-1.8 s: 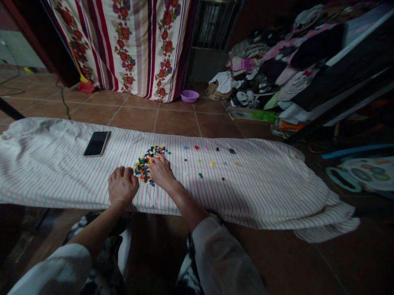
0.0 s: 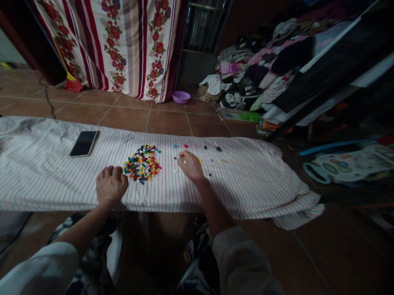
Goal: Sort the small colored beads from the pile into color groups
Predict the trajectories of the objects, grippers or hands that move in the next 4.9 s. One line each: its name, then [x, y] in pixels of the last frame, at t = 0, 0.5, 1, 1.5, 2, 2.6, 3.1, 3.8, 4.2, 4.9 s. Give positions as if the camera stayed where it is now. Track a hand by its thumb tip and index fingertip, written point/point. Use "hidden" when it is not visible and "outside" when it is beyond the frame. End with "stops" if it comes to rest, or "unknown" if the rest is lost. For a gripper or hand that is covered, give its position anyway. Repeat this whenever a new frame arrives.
white bead: [179, 158] [177, 169] [174, 172] [174, 172] hidden hidden hidden hidden hidden [176, 173]
beige bead: hidden hidden hidden hidden hidden hidden hidden [150, 170] [156, 168] [185, 163]
right hand: [180, 159]/[177, 158] [181, 171]/[177, 169] [177, 174]/[174, 171] [177, 174]/[174, 172] [175, 170]/[173, 169] [153, 178]/[149, 177] [152, 175]/[148, 176] [151, 173]/[150, 172] [155, 169]/[158, 168] [185, 163]/[187, 163]

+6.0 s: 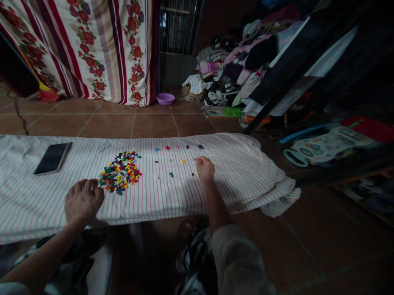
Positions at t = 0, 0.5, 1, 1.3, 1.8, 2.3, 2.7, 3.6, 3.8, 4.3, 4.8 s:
red bead: hidden hidden hidden hidden hidden hidden [133, 178] [172, 146] [172, 144] [168, 146] [167, 147]
right hand: [199, 162]/[195, 160] [197, 162]/[195, 159] [191, 159]/[189, 156] [157, 170]/[154, 170] [138, 183]/[135, 182] [134, 182]/[135, 182] [134, 183]/[133, 183] [174, 147]/[170, 146] [174, 145]/[169, 145] [169, 145]/[166, 146] [168, 148]/[166, 149]

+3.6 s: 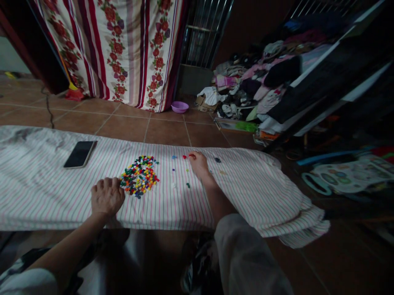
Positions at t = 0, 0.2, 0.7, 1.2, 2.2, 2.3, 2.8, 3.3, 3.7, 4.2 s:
left hand: [119, 187]/[116, 185] [118, 187]/[116, 183] [118, 186]/[117, 183] [118, 187]/[117, 183] [114, 188]/[115, 185] [113, 190]/[115, 186] [116, 203]/[113, 189] [113, 198]/[114, 194] [109, 189]/[111, 185] [109, 190]/[112, 185]
right hand: [192, 157]/[187, 156] [192, 156]/[187, 155] [186, 155]/[182, 155] [185, 157]/[182, 158] outside outside [120, 264]/[110, 257] [153, 205]/[148, 202] [150, 187]/[147, 187] [147, 189]/[146, 187]

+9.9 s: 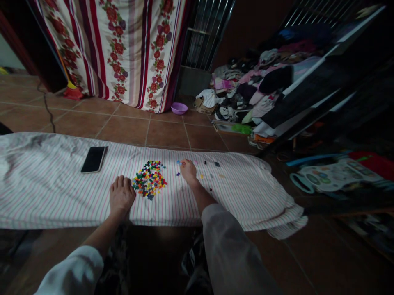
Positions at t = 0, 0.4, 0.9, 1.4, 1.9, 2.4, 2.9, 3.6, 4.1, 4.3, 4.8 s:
green bead: hidden hidden hidden hidden hidden hidden [166, 167] [194, 178] [194, 186] stops
right hand: [184, 166]/[180, 163] [183, 166]/[180, 164] [183, 165]/[180, 163] [181, 167]/[178, 165] [166, 169]/[164, 166] [166, 169]/[163, 167] [166, 169]/[164, 168] [198, 181]/[192, 178] [198, 189]/[192, 185] [196, 191]/[191, 184] [192, 191]/[190, 185]

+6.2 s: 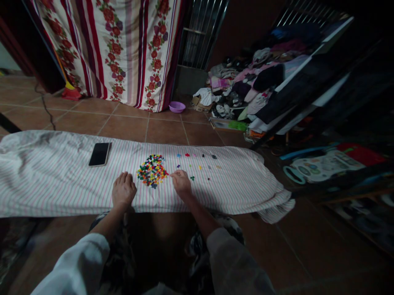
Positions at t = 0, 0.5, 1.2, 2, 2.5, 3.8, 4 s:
yellow bead: hidden hidden hidden hidden [162, 170] [199, 167] [202, 167]
right hand: [175, 178]/[170, 176] [168, 173]/[163, 173] [165, 172]/[163, 172] [163, 173]/[161, 174] [164, 173]/[161, 174] [201, 167]/[199, 167] [205, 168]/[204, 168]

